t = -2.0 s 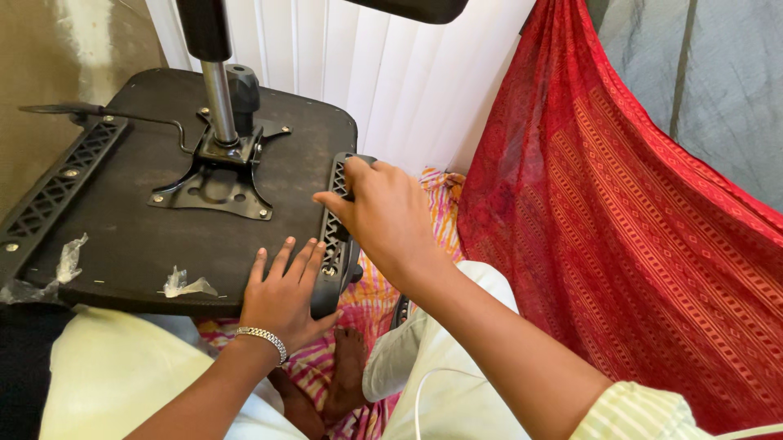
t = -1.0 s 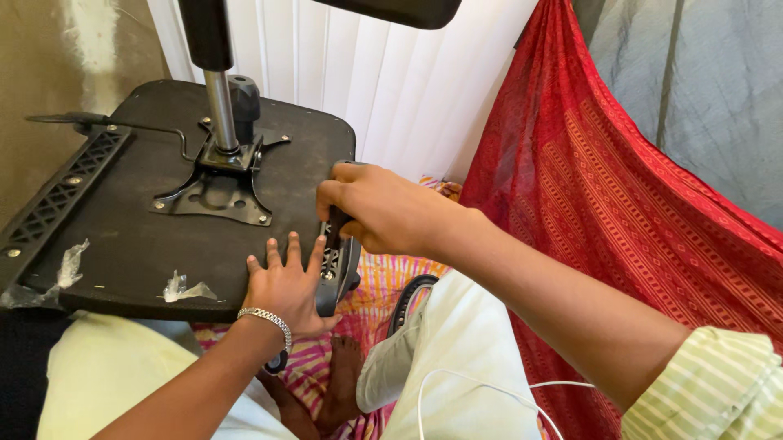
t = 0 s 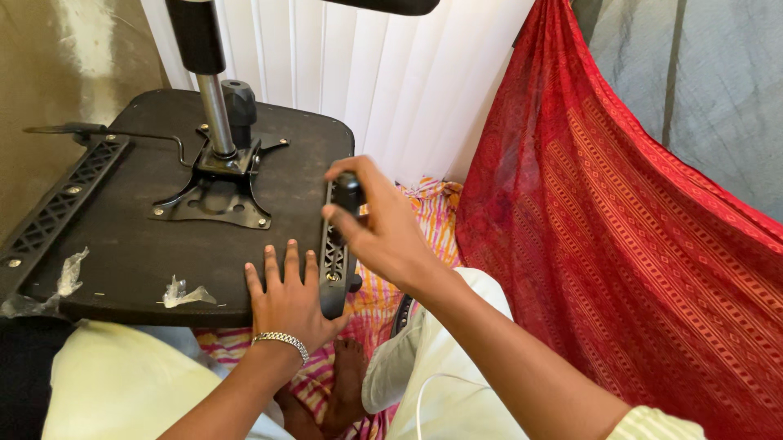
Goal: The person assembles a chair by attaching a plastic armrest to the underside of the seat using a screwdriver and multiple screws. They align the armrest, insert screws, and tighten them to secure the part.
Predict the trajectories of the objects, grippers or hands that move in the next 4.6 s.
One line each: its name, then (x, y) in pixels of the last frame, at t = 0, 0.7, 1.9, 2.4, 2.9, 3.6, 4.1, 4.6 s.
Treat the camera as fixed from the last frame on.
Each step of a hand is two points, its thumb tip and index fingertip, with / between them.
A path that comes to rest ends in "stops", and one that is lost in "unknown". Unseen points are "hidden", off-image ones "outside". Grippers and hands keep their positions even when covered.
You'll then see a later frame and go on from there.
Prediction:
black-handled screwdriver: (346, 202) (394, 318) (377, 324) (397, 330) (384, 332) (386, 327) stops
left hand: (347, 318)/(307, 250) (356, 321)/(327, 255) (308, 247)/(319, 247) (322, 256)/(318, 253) (324, 263)/(316, 253) (325, 271)/(328, 259) (329, 281)/(320, 278) (326, 288)/(320, 275)
right hand: (334, 210)/(344, 177) (345, 272)/(366, 282) (339, 279)/(355, 280) (322, 288)/(340, 290) (328, 290)/(352, 298) (344, 284)/(362, 288) (340, 281)/(357, 283) (343, 279)/(358, 282)

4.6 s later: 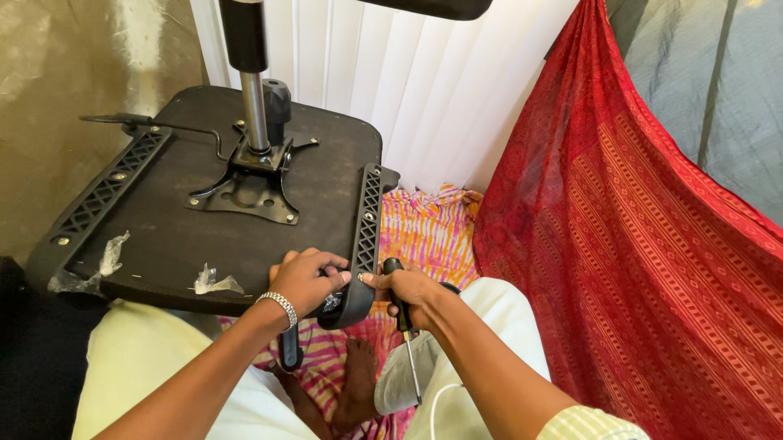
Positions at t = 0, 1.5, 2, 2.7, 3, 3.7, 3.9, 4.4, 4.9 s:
black-handled screwdriver: (404, 320) (400, 349) (393, 328) (396, 328) (389, 323) (385, 318) (386, 319) (386, 319) (385, 327)
black plastic loop armrest: (367, 242) (382, 276) (357, 243) (355, 253) (354, 249) (361, 247) stops
silver screw: (362, 277) (380, 296) (347, 284) (341, 289) (340, 281) (347, 281) stops
left hand: (347, 282)/(341, 269) (341, 305)/(346, 281) (349, 256)/(340, 248) (341, 260)/(330, 252) (340, 257)/(331, 250) (348, 260)/(338, 251) (348, 262)/(335, 253) (349, 274)/(337, 254) (343, 279)/(338, 253)
right hand: (363, 275)/(377, 279) (384, 296)/(393, 301) (350, 285)/(365, 284) (346, 288)/(356, 284) (345, 281)/(359, 280) (353, 282)/(367, 278) (351, 283)/(367, 281) (350, 285)/(365, 282) (353, 287)/(359, 289)

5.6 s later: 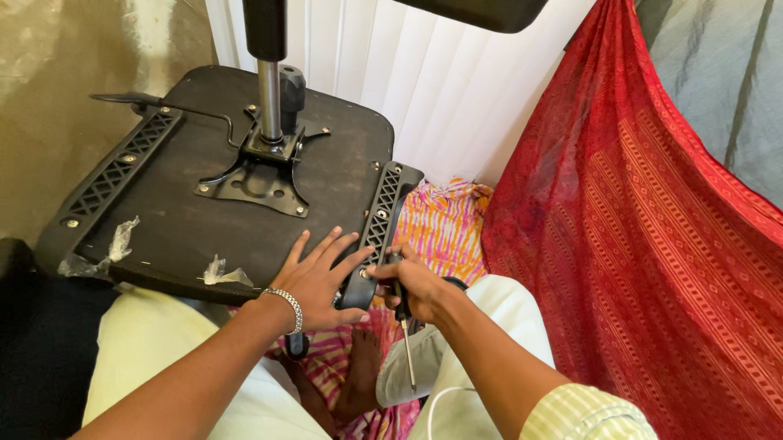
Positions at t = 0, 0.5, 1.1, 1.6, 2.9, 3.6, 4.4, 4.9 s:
black-handled screwdriver: (403, 312) (403, 286) (410, 228) (401, 209) (381, 208) (376, 228) (383, 216) (439, 274)
left hand: (362, 319)/(370, 247) (366, 315)/(370, 241) (352, 329)/(363, 241) (312, 309)/(370, 238) (317, 304)/(368, 239) (316, 310)/(370, 241) (318, 310)/(369, 239) (324, 302)/(367, 234)
right hand: (373, 270)/(385, 255) (379, 240)/(390, 219) (409, 167)/(412, 181) (395, 162)/(397, 180) (374, 216)/(363, 176) (359, 195)/(400, 190) (369, 184)/(413, 185) (414, 201)/(422, 212)

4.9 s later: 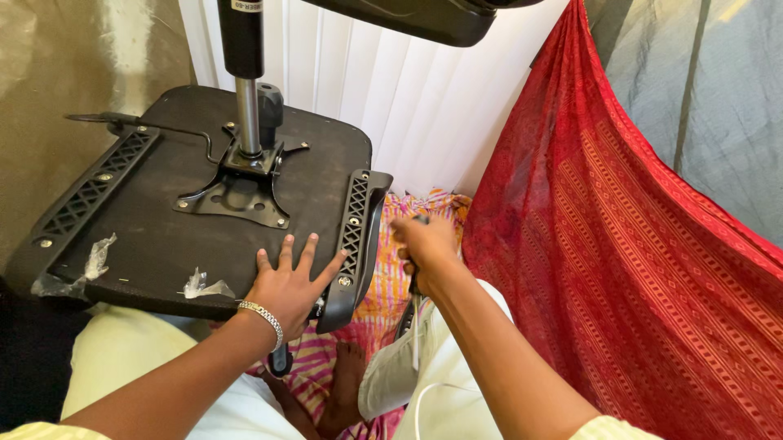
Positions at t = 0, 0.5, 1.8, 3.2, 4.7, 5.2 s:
black-handled screwdriver: (416, 287) (390, 338) (401, 335) (400, 322) (383, 219) (389, 220)
silver screw: (344, 280) hidden hidden (348, 264) stops
left hand: (302, 320)/(344, 250) (304, 326)/(346, 253) (327, 313)/(318, 254) (337, 261)/(338, 266) (331, 260)/(334, 261) (328, 257)/(332, 261)
right hand: (389, 216)/(397, 227) (345, 284)/(362, 294) (359, 275)/(367, 287) (358, 265)/(365, 280) (396, 154)/(398, 182) (411, 157)/(407, 185)

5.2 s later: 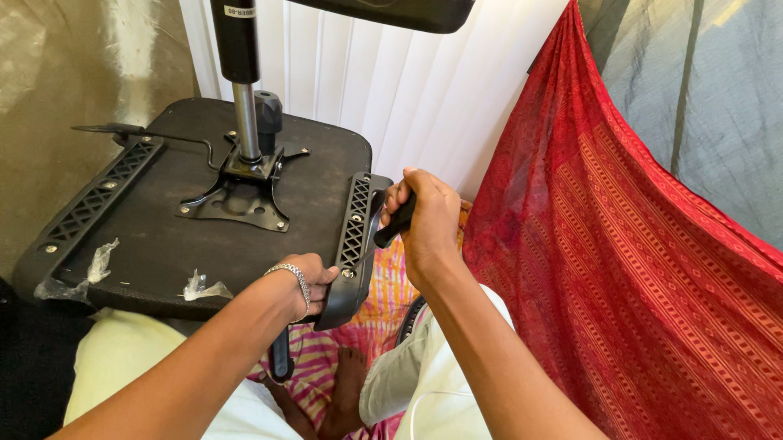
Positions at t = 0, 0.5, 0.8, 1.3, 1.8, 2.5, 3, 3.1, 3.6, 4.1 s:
black-handled screwdriver: (390, 230) (387, 228) (375, 223) (369, 213) (393, 222) (409, 310) (404, 325) (404, 323) (395, 292) (402, 311)
black plastic loop armrest: (355, 248) (355, 248) (351, 248) (351, 249) (353, 249) (355, 252) (370, 247) (376, 241) (349, 180) (317, 144)
left hand: (334, 269)/(337, 273) (333, 269)/(338, 272) (331, 270)/(333, 274) (334, 270)/(333, 274) (335, 270)/(331, 276) (332, 271)/(336, 277) (342, 251)/(344, 271) (338, 246)/(342, 263) (296, 203)/(313, 211) (279, 180)/(300, 184)
right hand: (409, 168)/(406, 196) (402, 169)/(398, 197) (381, 177)/(408, 196) (364, 213)/(358, 188) (402, 168)/(408, 149) (380, 251)/(377, 257) (368, 265)/(366, 277) (369, 262)/(366, 272) (340, 211)/(342, 222) (347, 200)/(343, 195)

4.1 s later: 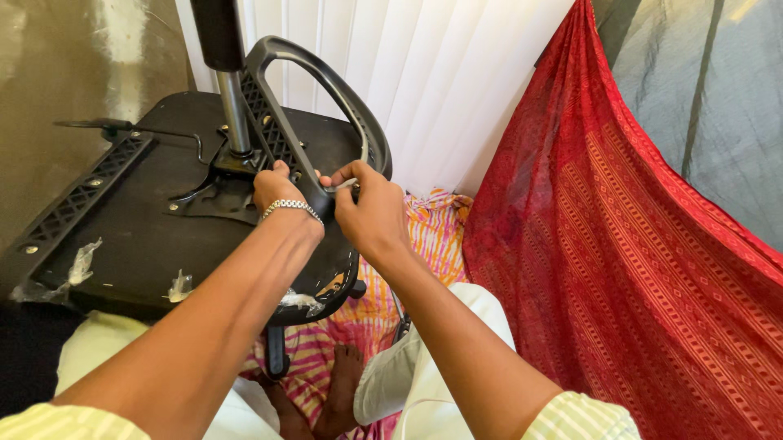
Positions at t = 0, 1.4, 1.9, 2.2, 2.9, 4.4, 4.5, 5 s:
black-handled screwdriver: (398, 306) (357, 289) (357, 335) (348, 399) outside (403, 431) (396, 437) outside
black plastic loop armrest: (316, 128) (317, 157) (317, 157) (317, 157) hidden hidden hidden hidden
left hand: (273, 164)/(296, 169) (316, 259)/(325, 242) (312, 351)/(305, 365) (299, 368)/(305, 356) (402, 407)/(419, 412) (420, 396)/(425, 422) (419, 404)/(421, 428) (437, 419)/(435, 430)
right hand: (346, 189)/(341, 183) (380, 226)/(381, 230) (378, 293)/(395, 300) (331, 421)/(349, 393) (416, 427)/outside outside outside (458, 437)/(447, 438)

